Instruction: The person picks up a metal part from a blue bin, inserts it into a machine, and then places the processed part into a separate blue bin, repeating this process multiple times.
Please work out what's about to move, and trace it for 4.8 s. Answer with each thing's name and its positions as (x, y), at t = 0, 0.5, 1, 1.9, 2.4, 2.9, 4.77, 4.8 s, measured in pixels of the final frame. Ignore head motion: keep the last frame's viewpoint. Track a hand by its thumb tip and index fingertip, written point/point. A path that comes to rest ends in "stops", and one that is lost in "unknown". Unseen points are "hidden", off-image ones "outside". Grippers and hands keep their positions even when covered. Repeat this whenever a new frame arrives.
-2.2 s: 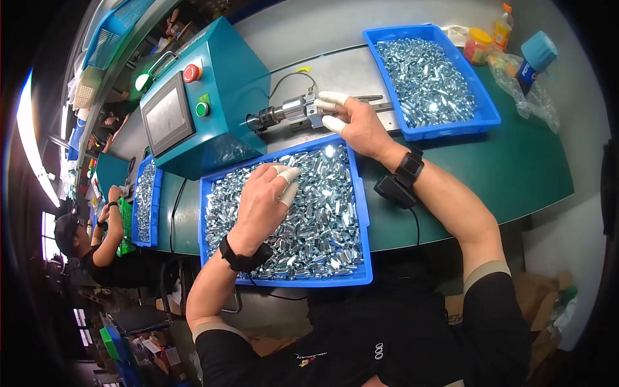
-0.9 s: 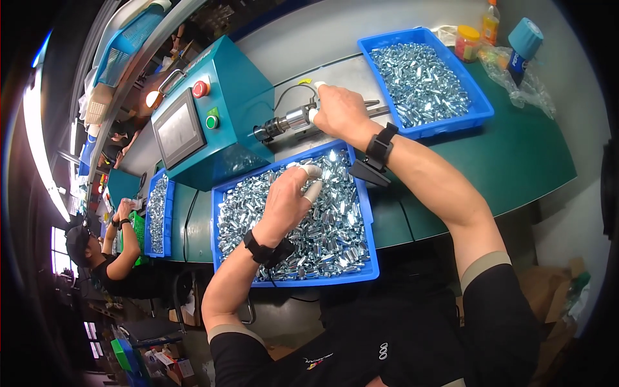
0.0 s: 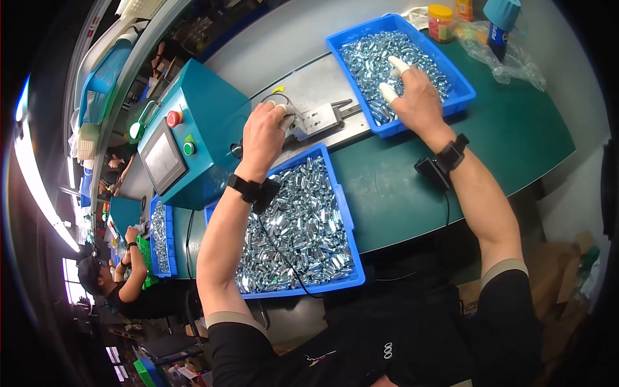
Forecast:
sliding metal fixture: (313, 121) (313, 121) (313, 121) (299, 122) (293, 126) (291, 128) (312, 120) (312, 120)
small silver metal part: hidden hidden hidden hidden hidden (278, 209) (289, 131) (289, 129)
left hand: (291, 120)/(289, 115) (286, 121)/(288, 115) (284, 123)/(292, 115) (274, 175)/(276, 152) (267, 218)/(264, 201) (274, 219)/(273, 205) (289, 141)/(287, 134) (288, 134)/(286, 126)

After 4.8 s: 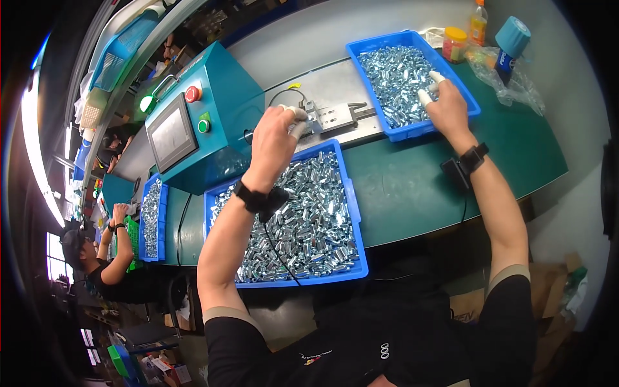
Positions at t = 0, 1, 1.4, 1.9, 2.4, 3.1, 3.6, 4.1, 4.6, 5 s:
sliding metal fixture: (327, 118) (327, 118) (327, 118) (327, 118) (315, 118) (307, 121) (305, 121) (308, 119) (313, 117) (323, 117)
left hand: (304, 127)/(304, 119) (298, 114)/(300, 115) (296, 116)/(299, 116) (303, 114)/(303, 114) (290, 131)/(294, 119) (285, 189)/(287, 178) (305, 183)/(307, 172) (327, 172)/(330, 161) (308, 183)/(311, 172) (308, 191)/(312, 180)
right hand: (421, 93)/(429, 74) (422, 94)/(427, 75) (397, 95)/(397, 76) (362, 113)/(359, 97) (324, 125)/(319, 102) (320, 128)/(313, 105) (319, 131)/(311, 107) (318, 124)/(313, 100) (316, 119)/(315, 96) (302, 112)/(311, 100)

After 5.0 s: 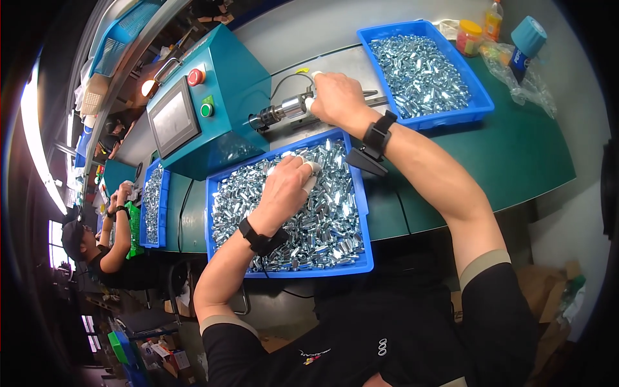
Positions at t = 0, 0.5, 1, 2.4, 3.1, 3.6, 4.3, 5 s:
small silver metal part: hidden hidden (316, 171) (317, 99) hidden hidden hidden hidden
left hand: (312, 180)/(317, 168) (317, 179)/(320, 167) (315, 179)/(316, 168) (307, 101)/(315, 94) (295, 180)/(300, 167) (290, 201)/(295, 188) (273, 201)/(275, 189) (287, 203)/(289, 190)
right hand: (309, 98)/(318, 86) (394, 84)/(400, 65) (406, 93)/(410, 72) (406, 103)/(408, 86) (333, 118)/(327, 87) (327, 118)/(319, 92) (328, 123)/(318, 94) (330, 111)/(329, 81)

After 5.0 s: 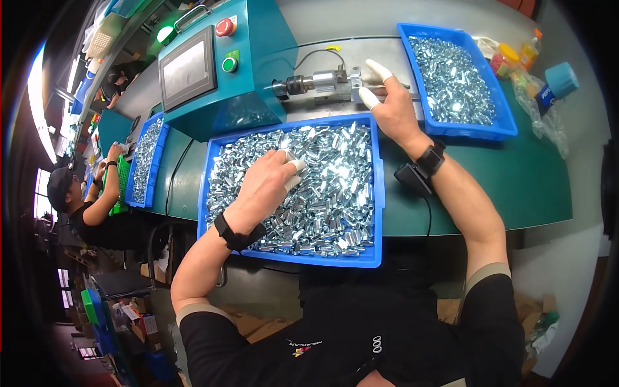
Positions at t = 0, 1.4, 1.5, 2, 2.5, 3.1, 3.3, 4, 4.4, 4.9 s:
sliding metal fixture: (358, 87) (367, 87) (367, 87) (367, 87) (367, 87) (354, 85) (350, 84) stops
small silver metal part: (302, 171) (316, 141) (333, 109) (341, 74) hidden hidden hidden hidden hidden hidden
left hand: (295, 179)/(301, 166) (311, 147)/(318, 136) (327, 114)/(335, 103) (334, 77)/(345, 69) (338, 81)/(341, 81) (313, 163)/(323, 146) (296, 214)/(302, 199) (300, 228)/(297, 214) (298, 226)/(294, 213) (300, 223)/(296, 208)
right hand: (361, 93)/(366, 63) (455, 93)/(465, 74) (454, 96)/(463, 76) (452, 97)/(461, 79) (452, 97)/(461, 80) (365, 99)/(364, 68) (361, 100)/(357, 68) stops

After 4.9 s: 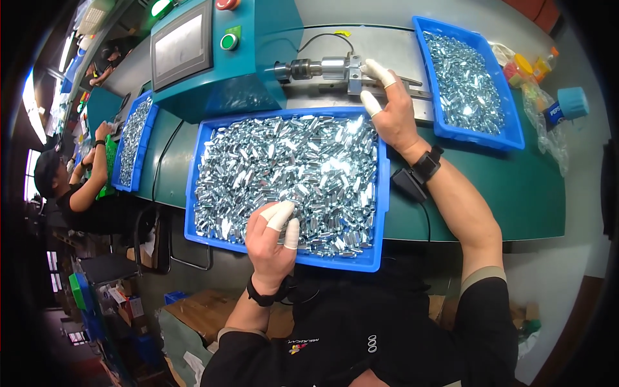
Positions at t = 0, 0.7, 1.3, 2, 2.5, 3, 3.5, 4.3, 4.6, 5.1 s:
sliding metal fixture: (355, 75) (364, 74) (373, 79) (373, 79) (373, 79) (371, 81) (356, 76) (352, 80) (353, 81) (371, 77)
small silver metal part: hidden hidden (313, 143) (359, 73) (355, 68) hidden hidden hidden hidden hidden
left hand: (294, 220)/(292, 205) (292, 177)/(290, 169) (308, 148)/(308, 135) (353, 77)/(356, 68) (348, 70)/(351, 62) (339, 75)/(352, 67) (302, 219)/(310, 201) (310, 229)/(307, 211) (311, 228)/(309, 211) (287, 192)/(288, 175)
right hand: (367, 95)/(369, 63) (371, 91)/(375, 60) (353, 64)/(366, 46) (451, 81)/(465, 63) (467, 100)/(483, 81) (389, 100)/(393, 64) (373, 93)/(372, 61) (366, 94)/(368, 63) (366, 95)/(367, 63) (377, 84)/(383, 56)

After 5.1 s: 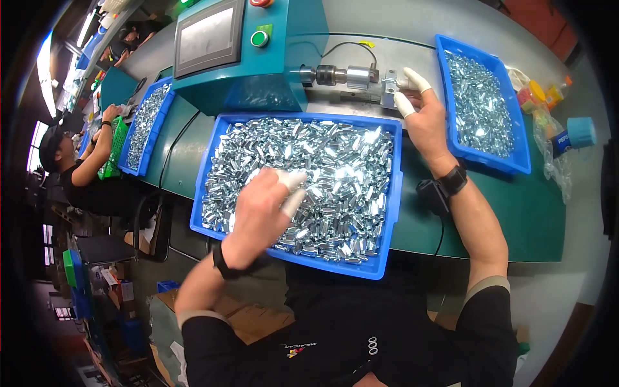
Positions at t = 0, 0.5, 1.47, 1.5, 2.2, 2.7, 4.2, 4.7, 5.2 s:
sliding metal fixture: (390, 89) (383, 92) (383, 92) (383, 92) (383, 92) (383, 92) (369, 90) (388, 88) (383, 87)
small silver metal part: hidden (312, 151) (379, 79) (378, 78) hidden hidden hidden hidden hidden
left hand: (299, 193)/(303, 177) (310, 159)/(306, 151) (368, 82)/(377, 76) (366, 79)/(375, 72) (367, 78)/(372, 81) (371, 84)/(380, 82) (331, 232)/(334, 219) (313, 211)/(318, 196) (318, 184)/(321, 173)
right hand: (396, 97)/(404, 70) (376, 74)/(392, 53) (470, 124)/(483, 103) (470, 125)/(483, 103) unknown

